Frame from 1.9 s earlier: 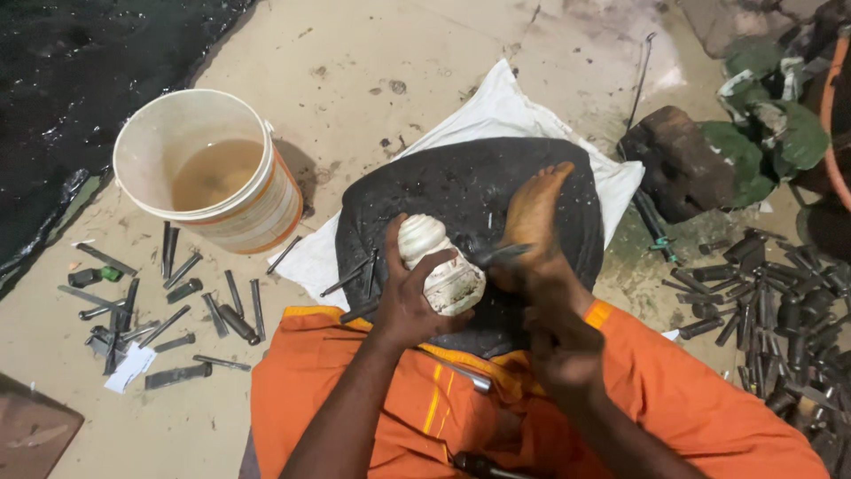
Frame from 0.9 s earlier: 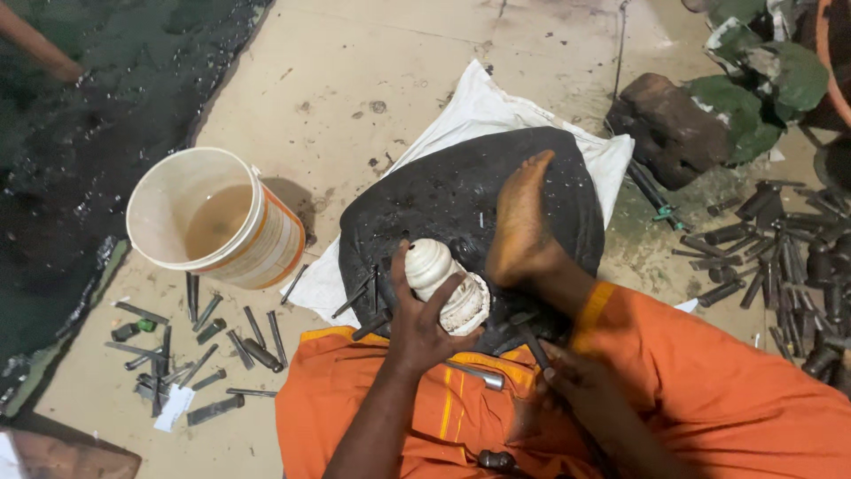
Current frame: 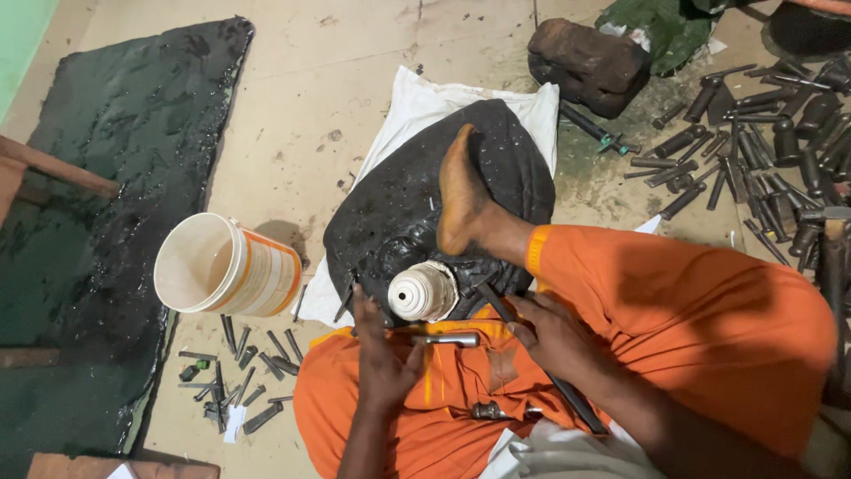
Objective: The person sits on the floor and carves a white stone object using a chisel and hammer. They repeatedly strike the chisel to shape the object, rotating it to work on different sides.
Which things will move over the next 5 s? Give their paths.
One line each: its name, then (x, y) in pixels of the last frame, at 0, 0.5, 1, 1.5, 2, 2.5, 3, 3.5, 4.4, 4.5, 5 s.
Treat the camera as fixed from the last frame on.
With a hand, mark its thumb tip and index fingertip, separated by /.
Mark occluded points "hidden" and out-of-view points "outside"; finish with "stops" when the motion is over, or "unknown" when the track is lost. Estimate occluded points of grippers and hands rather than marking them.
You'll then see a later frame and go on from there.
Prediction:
white bell-shaped carved shell: (418, 293) (423, 293) (449, 283) (452, 273) (459, 231) (491, 233) (500, 259) (558, 241) (503, 279) (501, 287) (499, 296)
rough white inner core: (447, 290) (435, 293) (423, 296) (430, 297) (437, 270) (453, 265) (457, 281) (457, 276) (454, 295) (452, 299) (455, 308)
dark long-handled hammer: (535, 349) (501, 355) stops
left hand: (418, 343)/(366, 296) (414, 332)/(380, 280) (438, 319)/(407, 269) (441, 305)/(404, 258) (439, 279)/(440, 249) (453, 285)/(438, 256) (446, 299)/(437, 243) (441, 291)/(431, 251) (454, 308)/(440, 253) (451, 303)/(440, 253) (451, 296)/(454, 260)
right hand: (513, 323)/(509, 296) (446, 331)/(405, 277) (464, 310)/(425, 272) (462, 296)/(428, 248) (452, 234)/(460, 206) (487, 245)/(485, 212) (510, 280)/(488, 240) (563, 266)/(547, 219) (505, 313)/(485, 267) (500, 322)/(480, 274) (487, 330)/(471, 282)

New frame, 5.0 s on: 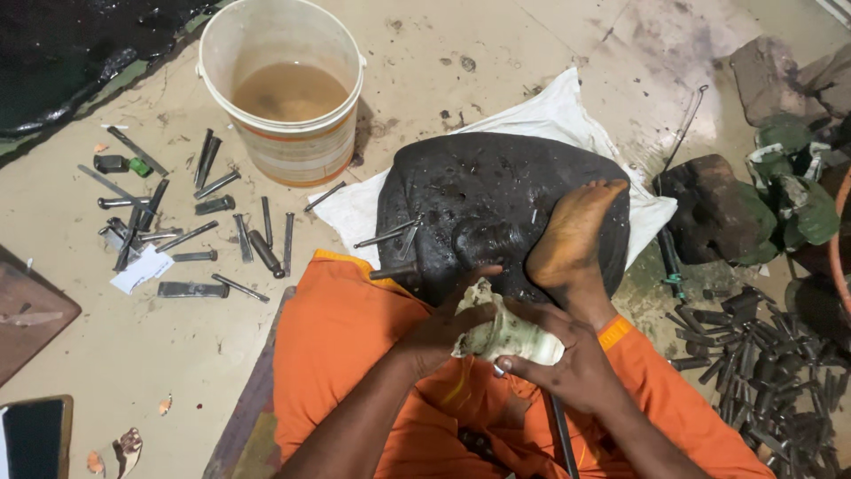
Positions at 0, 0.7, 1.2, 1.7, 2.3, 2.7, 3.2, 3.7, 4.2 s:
white bell-shaped carved shell: (523, 338) (504, 367) (492, 359) (488, 343) (480, 337) (492, 320) (512, 373) (539, 397) (610, 396)
rough white inner core: (476, 319) (463, 343) (451, 339) (446, 332) (439, 323) (449, 322) (459, 375) (468, 398) (474, 428)
left hand: (491, 310)/(496, 273) (464, 311)/(505, 302) (457, 311)/(479, 299) (453, 302)/(469, 292) (446, 293)/(464, 287) (446, 271)/(475, 284) (459, 310)/(472, 315) (469, 338)/(489, 348) (442, 361)/(484, 368)
right hand: (505, 365)/(512, 310) (488, 412)/(507, 336) (479, 394)/(481, 309) (471, 381)/(478, 294) (464, 366)/(482, 299) (481, 336)/(485, 294) (508, 371)/(495, 332) (532, 453)/(543, 339) (609, 424)/(625, 334)

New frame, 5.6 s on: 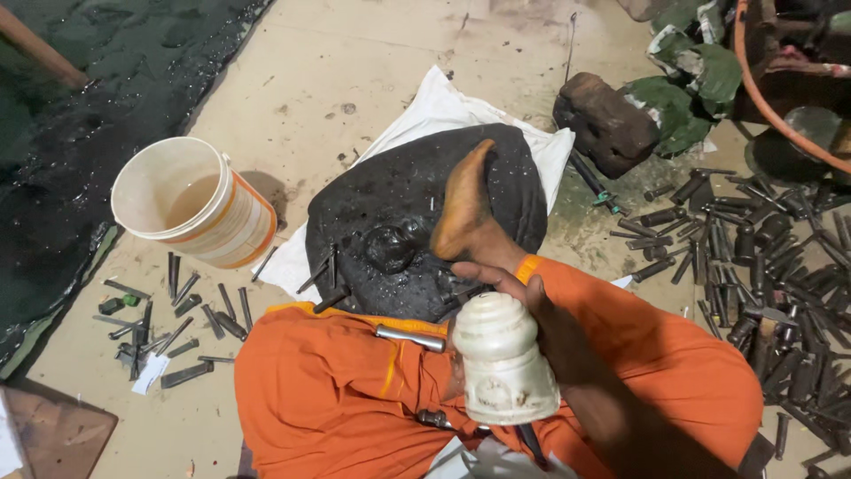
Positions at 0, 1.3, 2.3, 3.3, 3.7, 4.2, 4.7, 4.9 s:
white bell-shaped carved shell: (504, 359) (469, 406) (375, 405) (297, 376) (301, 371) (319, 358) (315, 357) (323, 356)
shiny steel chisel: (411, 338) (411, 338) (411, 338) (409, 333) (411, 342) (414, 356) (417, 372) (373, 366)
left hand: (208, 427)/(147, 436) outside/(447, 347) (343, 398)/(367, 361) (252, 373)/(302, 344) (254, 371)/(307, 339) (281, 351)/(293, 337) (275, 347)/(292, 333) (290, 347)/(297, 334)
right hand: (515, 317)/(465, 284) (474, 301)/(424, 301) (439, 353)/(423, 326) (441, 343)/(408, 329) (428, 330)/(404, 322) (508, 346)/(504, 332) (427, 394)/(412, 354) (382, 382)/(363, 353)

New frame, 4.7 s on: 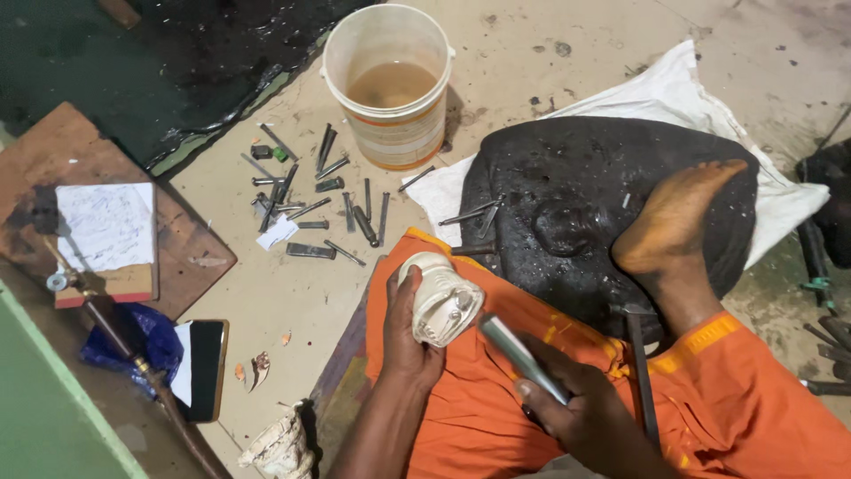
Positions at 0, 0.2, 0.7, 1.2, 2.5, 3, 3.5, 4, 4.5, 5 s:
shiny steel chisel: (524, 359) (494, 336) (477, 328) (480, 324) (474, 333) (475, 321) (470, 317) (458, 333) (452, 337) (461, 332)
left hand: (410, 272)/(422, 262) (420, 277)/(423, 265) (422, 285)/(422, 270) (419, 282)/(422, 269) (424, 282)/(422, 270) (431, 276)/(427, 266) (422, 281)/(424, 271) (406, 286)/(414, 273) stops
right hand: (530, 388)/(524, 339) (501, 358)/(490, 319) (496, 359)/(489, 341) (501, 362)/(491, 339) (492, 366)/(477, 333) (494, 358)/(476, 315) (495, 367)/(481, 332) (476, 363)/(465, 339) (473, 361)/(461, 321) (480, 361)/(467, 330)

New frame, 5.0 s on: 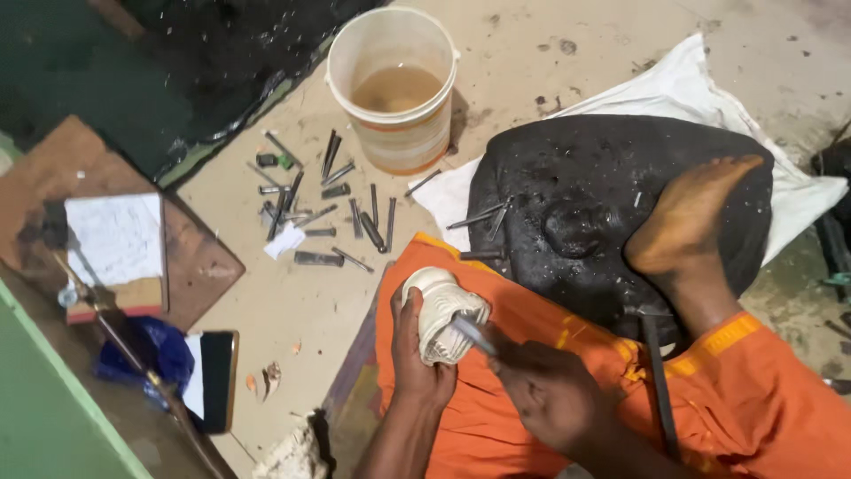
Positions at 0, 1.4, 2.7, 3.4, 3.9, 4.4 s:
left hand: (415, 290)/(424, 278) (433, 288)/(433, 275) (437, 284)/(432, 274) (419, 292)/(426, 277) stops

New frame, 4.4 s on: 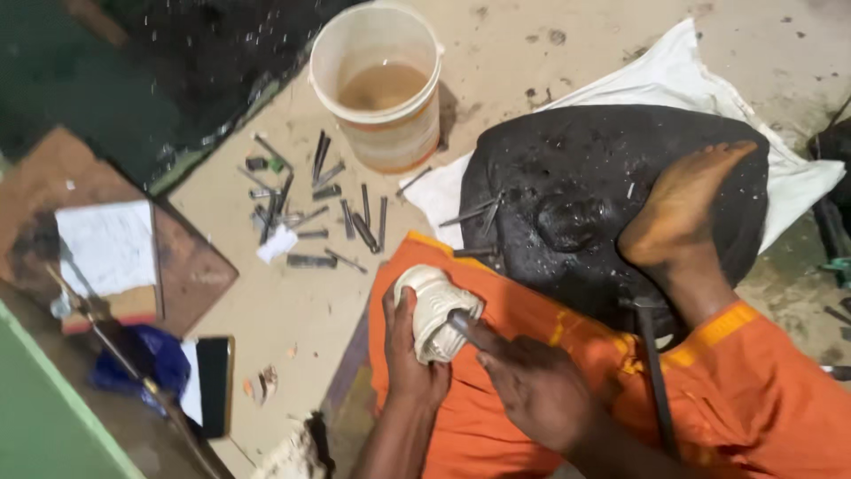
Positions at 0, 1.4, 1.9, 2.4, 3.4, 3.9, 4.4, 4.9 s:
white bell-shaped carved shell: (437, 313) (424, 316) (509, 338) (558, 393) (574, 395) (579, 411) (524, 368) (406, 295)
shiny steel chisel: (468, 329) (569, 387) (552, 408) hidden hidden hidden (549, 422) (549, 422)
left hand: (407, 288)/(417, 274) (382, 298)/(440, 282) (448, 323)/(516, 270) (519, 401)/(543, 314) outside/(558, 301) outside/(581, 307) (502, 366)/(493, 303) (394, 265)/(388, 238)
right hand: (482, 358)/(466, 319) (572, 407)/(566, 373) (586, 416)/(584, 372) (614, 455)/(626, 422) outside/(622, 450) outside (574, 402)/(570, 392) (603, 426)/(589, 403)

